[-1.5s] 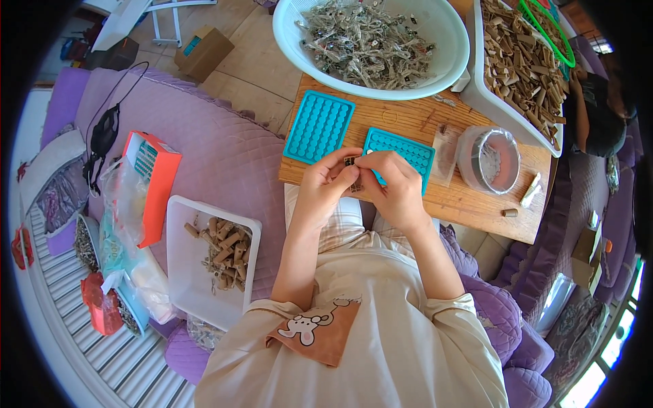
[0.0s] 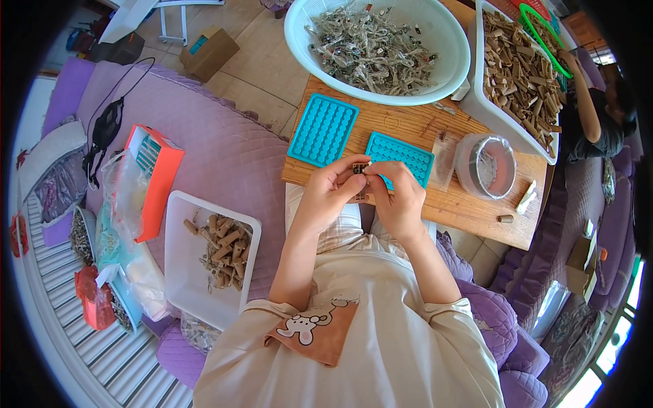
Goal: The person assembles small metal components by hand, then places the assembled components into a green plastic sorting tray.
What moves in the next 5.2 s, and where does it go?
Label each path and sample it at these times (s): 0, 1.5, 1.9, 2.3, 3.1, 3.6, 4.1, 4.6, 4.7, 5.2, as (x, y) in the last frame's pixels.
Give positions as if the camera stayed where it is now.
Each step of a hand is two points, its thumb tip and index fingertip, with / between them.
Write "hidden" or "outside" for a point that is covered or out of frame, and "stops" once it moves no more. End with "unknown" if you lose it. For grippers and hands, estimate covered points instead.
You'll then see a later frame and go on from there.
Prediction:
brown cork-shaped shell with LED wire: (360, 175) (364, 180) (364, 185) (376, 183) (358, 193) (353, 193) (358, 187) (385, 175) (386, 175) (406, 195)
brown half-shell cover: hidden hidden hidden hidden hidden (532, 113) (526, 135) (484, 154) (437, 166) (429, 191)
left hand: (363, 177)/(369, 160) (366, 182)/(371, 164) (368, 187)/(374, 173) (376, 191)/(384, 181) (358, 188)/(370, 178) (356, 187)/(365, 178) (359, 182)/(362, 164) (376, 172)/(382, 147) (379, 175)/(382, 146) (412, 212)/(408, 174)
right hand: (373, 174)/(377, 169) (380, 179)/(385, 173) (378, 187)/(381, 182) (388, 188)/(393, 176) (533, 121)/(535, 118) (532, 112)/(531, 105) (531, 140)/(534, 139) (484, 159)/(480, 150) (450, 171)/(444, 161) (434, 209)/(425, 184)

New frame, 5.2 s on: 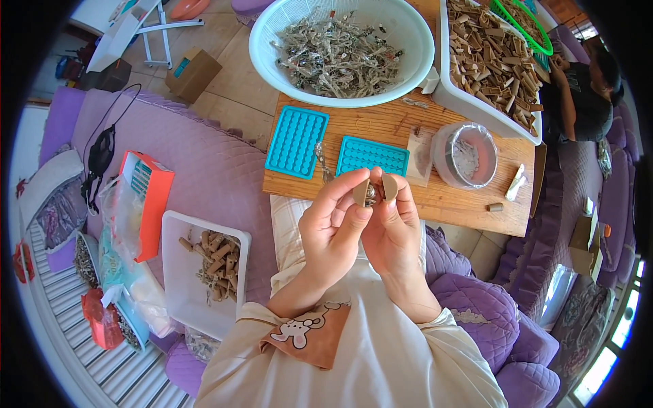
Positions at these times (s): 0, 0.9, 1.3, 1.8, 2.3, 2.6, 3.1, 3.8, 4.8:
brown cork-shaped shell with LED wire: (362, 193) (380, 191) (371, 189) (374, 184) (361, 208) (358, 189) (366, 180) (349, 175) (378, 190)
brown half-shell cover: (389, 187) (394, 190) (393, 188) (386, 184) (368, 209) (363, 187) (371, 179) (353, 173) (382, 189)
left hand: (370, 209)/(362, 172) (384, 203)/(379, 172) (380, 204)/(370, 167) (384, 204)/(370, 163) (358, 222)/(382, 191) (329, 191)/(365, 172) (352, 184)/(379, 169) (329, 174)/(356, 163) (358, 178)/(386, 178)
right hand: (395, 205)/(385, 181) (396, 205)/(391, 181) (395, 203)/(394, 182) (381, 197)/(386, 178) (351, 226)/(364, 202) (354, 209)/(367, 196) (377, 195)/(371, 192) (454, 152)/(457, 150) (396, 171)/(395, 172)

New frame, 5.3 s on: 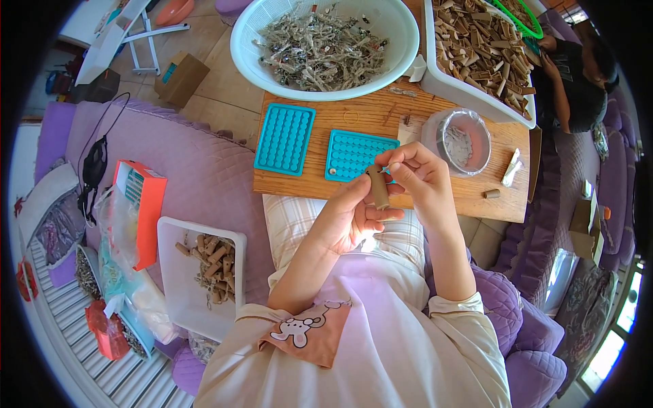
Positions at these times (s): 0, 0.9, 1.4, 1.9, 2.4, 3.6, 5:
brown cork-shaped shell with LED wire: (377, 187) (380, 186) (378, 188) (376, 190) (359, 168) (382, 244) hidden
brown half-shell cover: (382, 186) (384, 185) (382, 186) (380, 188) (361, 165) (388, 244) hidden
small white switch pin: (386, 168) (384, 168) (373, 163) (362, 158) (351, 154) hidden hidden
left hand: (358, 171)/(386, 174) (362, 171)/(388, 175) (364, 175)/(383, 171) (368, 177)/(381, 166) (343, 169)/(347, 153) (405, 271)/(399, 211) (250, 173)/(239, 158)
right hand: (394, 163)/(391, 165) (391, 165)/(386, 164) (386, 171)/(384, 170) (385, 170)/(385, 172) (413, 167)/(404, 164) (375, 259)/(366, 230) (489, 70)/(493, 70)

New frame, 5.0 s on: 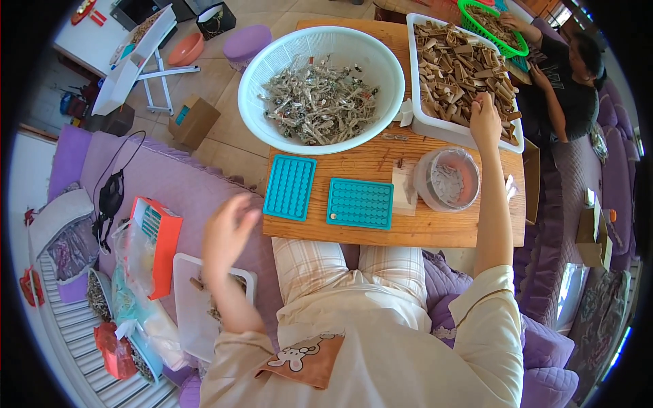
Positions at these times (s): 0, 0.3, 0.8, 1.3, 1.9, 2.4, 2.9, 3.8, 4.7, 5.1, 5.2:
brown half-shell base: hidden (489, 107) (472, 140) (403, 222) (406, 222) (368, 211) (367, 221) (362, 228) (328, 225) (336, 232) (337, 232)
coiled LED wire module: (394, 137) (394, 137) (391, 146) (363, 222) (367, 230) (364, 217) (364, 226) (363, 231) (325, 223) (335, 232) (338, 233)
left hand: (259, 217)/(250, 204) (398, 169)/(400, 158) (389, 169)/(394, 159) (356, 219)/(360, 211) (358, 218)/(364, 212) (357, 214)/(352, 211) (359, 222)/(356, 203) (363, 235)/(369, 221) (313, 225)/(325, 212) (335, 240)/(333, 220) (342, 242)/(338, 224)
right hand: (475, 103)/(479, 102) (484, 107)/(489, 101) (479, 135)/(479, 123) (393, 221)/(388, 210) (406, 224)/(394, 214) (373, 214)/(358, 207) (370, 225)/(354, 215) (361, 236)/(351, 223) (356, 238)/(355, 211) (354, 239)/(356, 214) (352, 241)/(352, 220)

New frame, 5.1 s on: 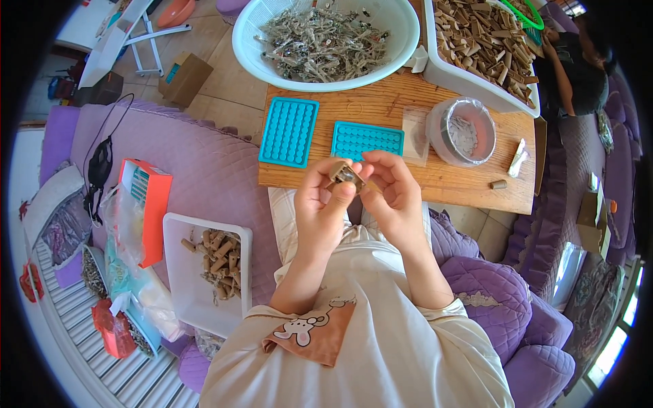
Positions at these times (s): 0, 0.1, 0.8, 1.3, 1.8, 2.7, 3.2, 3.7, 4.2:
brown half-shell base: (346, 176) (346, 177) (304, 193) (307, 196) (316, 200) (301, 204) (268, 197) (267, 198) (273, 196)
coiled LED wire module: (345, 176) (347, 178) (303, 191) (306, 192) (304, 195) (300, 200) hidden hidden hidden
empty teal battery tray: (367, 145) (367, 145) (367, 145) (367, 145) (367, 145) (359, 144) (296, 126) (285, 127) (288, 131)
silver button battery: hidden hidden (338, 162) (336, 161) (308, 190) hidden hidden hidden hidden
left hand: (347, 184)/(343, 162) (354, 187)/(348, 167) (304, 191)/(301, 174) (302, 193)/(303, 175) (315, 194)/(316, 177) (299, 199)/(304, 185) (262, 192)/(264, 177) (259, 191)/(261, 178) (265, 191)/(268, 177)
right hand: (366, 186)/(368, 156) (363, 188)/(363, 164) (357, 168)/(356, 158) (343, 165)/(338, 151) (324, 192)/(317, 184) (377, 170)/(368, 120) (293, 144)/(308, 114) (287, 141)/(304, 112) (290, 144)/(309, 116)

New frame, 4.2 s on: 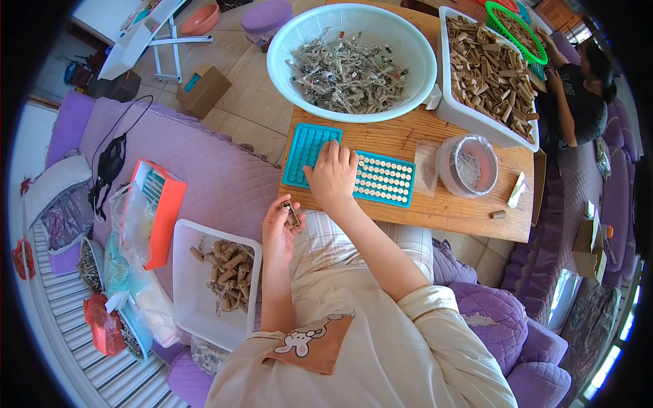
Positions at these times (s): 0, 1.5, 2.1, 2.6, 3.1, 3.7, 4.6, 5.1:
brown half-shell base: (291, 214) (327, 221) (359, 215) (367, 210) (355, 218) (352, 209) (363, 202) (377, 213)
teal tray of button batteries: (383, 180) (369, 181) stops
left hand: (284, 209)/(287, 196) (325, 213)/(328, 200) (359, 210)/(363, 195) (369, 211)/(371, 196) (356, 208)/(363, 202) (351, 202)/(357, 191) (365, 202)/(368, 188) (373, 217)/(380, 206)
right hand: (310, 167)/(330, 143) (409, 173)/(407, 164) (404, 172)/(403, 168) (380, 210)/(381, 206) (400, 187)/(397, 181) (400, 181)/(401, 177) (376, 201)/(376, 197) (386, 211)/(380, 193)

